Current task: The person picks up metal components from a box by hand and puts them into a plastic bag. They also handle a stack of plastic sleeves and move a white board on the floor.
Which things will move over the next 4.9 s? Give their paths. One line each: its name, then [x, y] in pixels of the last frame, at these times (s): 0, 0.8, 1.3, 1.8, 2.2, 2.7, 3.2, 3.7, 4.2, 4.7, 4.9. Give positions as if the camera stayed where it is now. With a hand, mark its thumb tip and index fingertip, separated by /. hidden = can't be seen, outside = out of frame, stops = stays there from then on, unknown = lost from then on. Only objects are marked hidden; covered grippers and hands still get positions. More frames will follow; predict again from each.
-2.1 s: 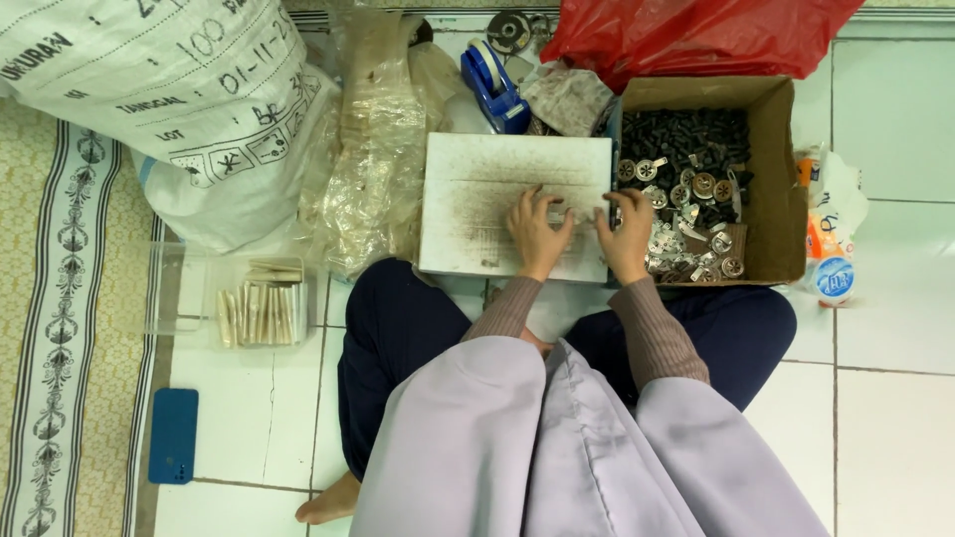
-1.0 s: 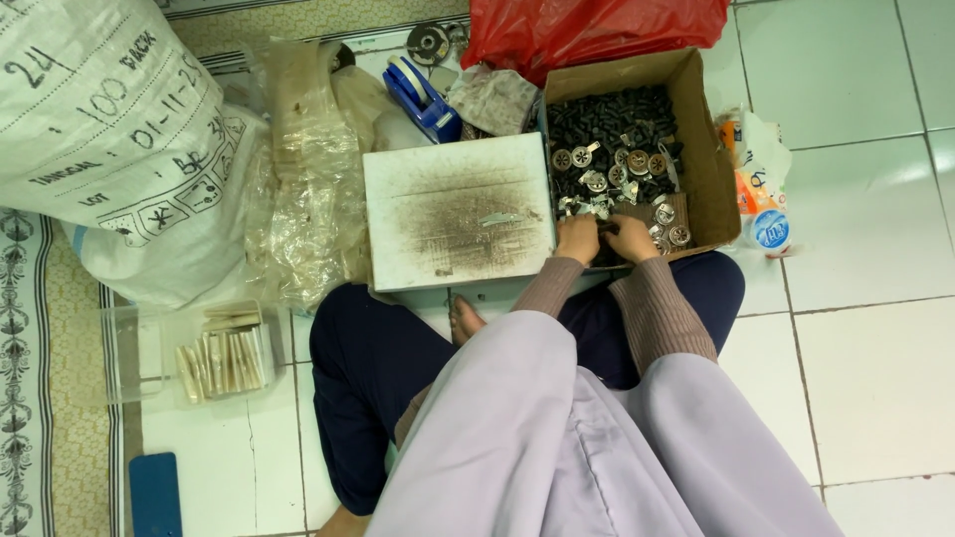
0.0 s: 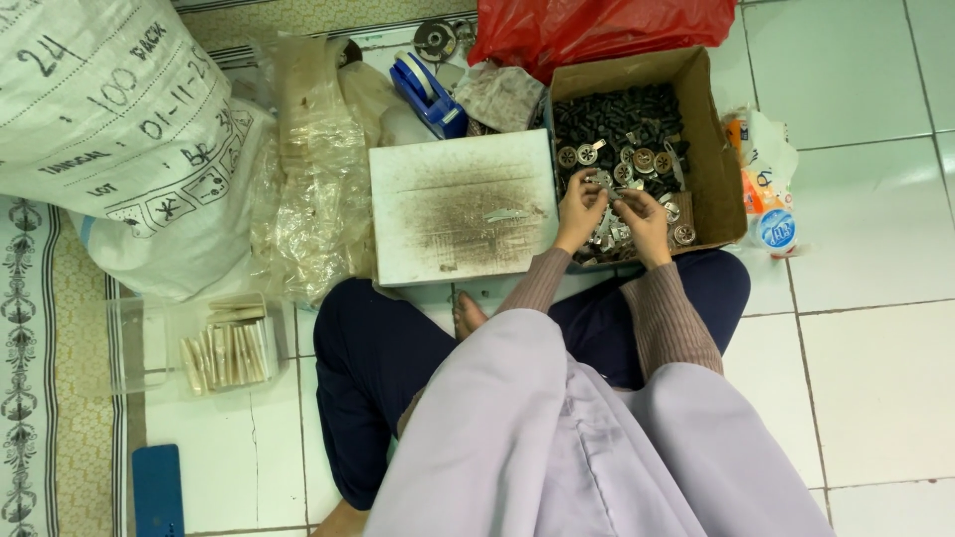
flat silver metal strip: [607, 189] [505, 215] [510, 212] [510, 212] [510, 212] [510, 212] [510, 212] [510, 212] hidden hidden hidden
flat silver metal strip: hidden hidden hidden hidden hidden [617, 196] [612, 188] [599, 193] [496, 213] [511, 214] [511, 214]
left hand: [604, 192]/[594, 173] [493, 226]/[490, 216] [594, 193]/[596, 159] [593, 245]/[603, 229] [593, 239]/[594, 223] [604, 192]/[601, 195] [609, 186]/[605, 178] [587, 190]/[590, 182] [481, 217]/[480, 214] [580, 197]/[579, 177] [600, 220]/[608, 200]
right hand: [611, 199]/[614, 187] [524, 223]/[515, 216] [612, 177]/[627, 161] [608, 246]/[615, 222] [606, 227]/[610, 216] [627, 194]/[628, 187] [621, 192]/[619, 190] [608, 195]/[610, 187] [508, 215]/[505, 212] [588, 189]/[598, 179] [606, 229]/[614, 206]

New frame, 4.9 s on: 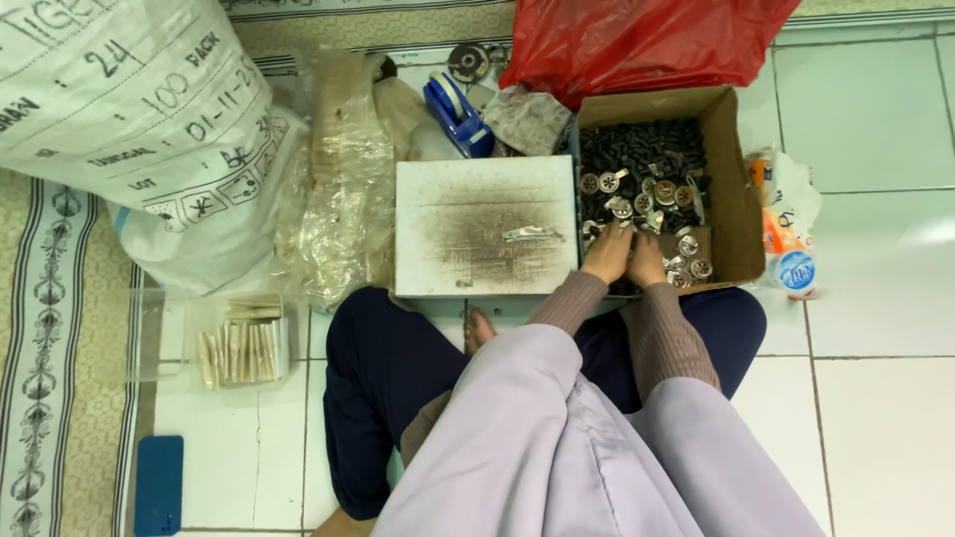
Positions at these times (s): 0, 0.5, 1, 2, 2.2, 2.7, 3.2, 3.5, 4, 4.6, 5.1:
left hand: [620, 245]/[630, 226] [603, 256]/[609, 251] [616, 237]/[618, 233] [625, 214]/[628, 208] [606, 207]/[606, 203] [621, 217]/[619, 191] [613, 275]/[615, 252] [621, 290]/[612, 256] [617, 290]/[607, 267] [611, 278]/[607, 263] [627, 243]/[624, 230]
right hand: [625, 255]/[635, 232] [614, 257]/[626, 241] [622, 239]/[625, 230] [633, 218]/[628, 210] [613, 212]/[619, 198] [643, 211]/[641, 201] [619, 267]/[629, 246] [626, 275]/[632, 254] [623, 276]/[619, 260] [612, 276]/[618, 260] [634, 235]/[635, 230]

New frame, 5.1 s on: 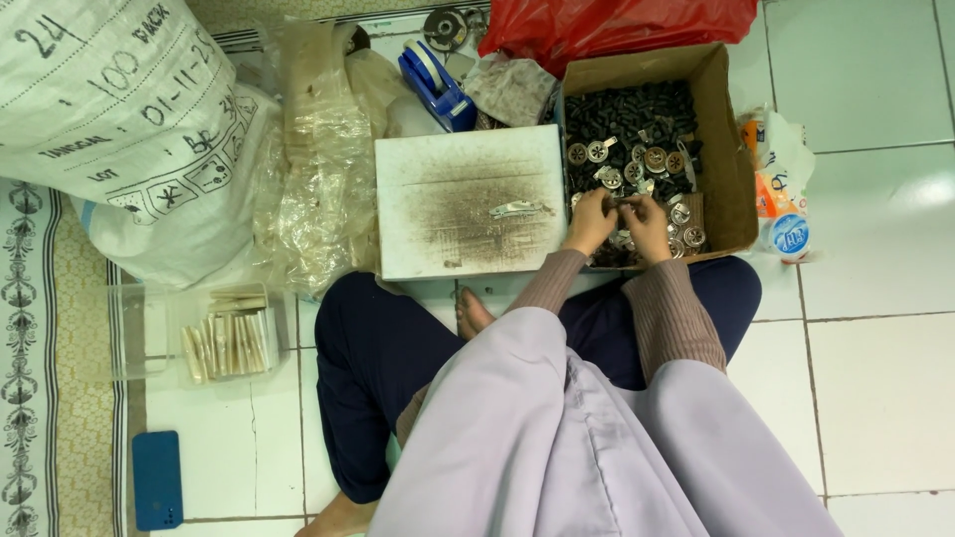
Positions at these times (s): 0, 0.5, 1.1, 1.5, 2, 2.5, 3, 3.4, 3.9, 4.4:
flat silver metal strip: hidden hidden hidden hidden hidden [651, 190] [631, 189] [597, 192] [521, 202] [514, 203]
left hand: [614, 212]/[610, 198] [614, 187]/[609, 184] [599, 231]/[590, 189] [597, 235]/[590, 199] [605, 227]/[605, 232] [619, 172]/[616, 174] [622, 189]/[620, 181] [577, 194]/[586, 186] [500, 222]/[503, 206] [573, 195]/[562, 161]
right hand: [621, 203]/[622, 197] [647, 195]/[650, 182] [603, 251]/[613, 208] [602, 240]/[611, 234] [610, 235]/[618, 226] [643, 197]/[645, 186] [634, 189]/[633, 186] [599, 197]/[598, 190] [524, 212]/[522, 207] [598, 167]/[606, 154]

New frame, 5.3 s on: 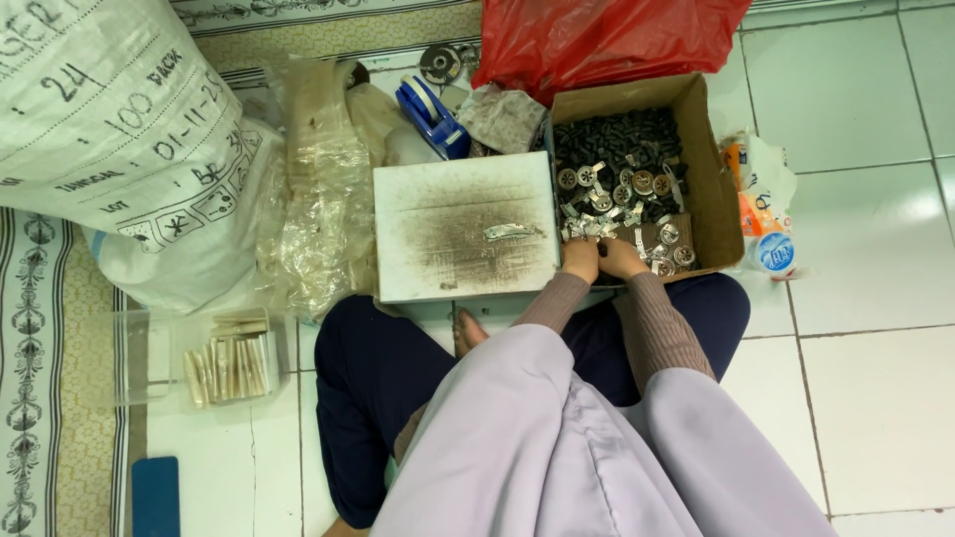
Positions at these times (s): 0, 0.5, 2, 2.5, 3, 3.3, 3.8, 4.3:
left hand: [587, 262]/[588, 250] [604, 277]/[594, 248] [588, 261]/[592, 245] [589, 240]/[589, 223] [601, 268]/[597, 221] [606, 265]/[614, 239] [588, 256]/[591, 232] [588, 258]/[591, 244]
right hand: [589, 257]/[595, 245] [590, 265]/[594, 255] [609, 251]/[616, 231] [645, 237]/[663, 228] [619, 232]/[635, 207] [613, 223]/[639, 198] [620, 236]/[628, 213] [626, 226]/[630, 212]

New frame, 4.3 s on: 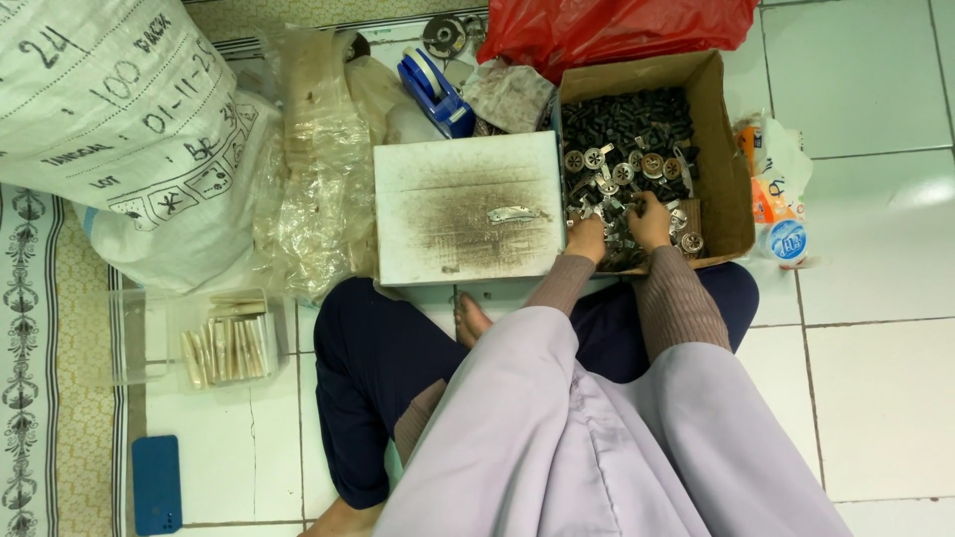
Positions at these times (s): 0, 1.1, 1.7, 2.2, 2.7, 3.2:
flat silver metal strip: hidden [630, 191] [637, 189] [537, 206] [506, 214] [513, 216]
left hand: [591, 242]/[594, 228] [629, 206]/[625, 190] [629, 195]/[627, 190] [524, 206]/[521, 198] [491, 220]/[484, 212] [618, 222]/[621, 193]
right hand: [630, 211]/[634, 196] [635, 192]/[638, 183] [646, 190]/[648, 180] [553, 211]/[550, 200] [521, 215]/[518, 204] [621, 207]/[632, 192]

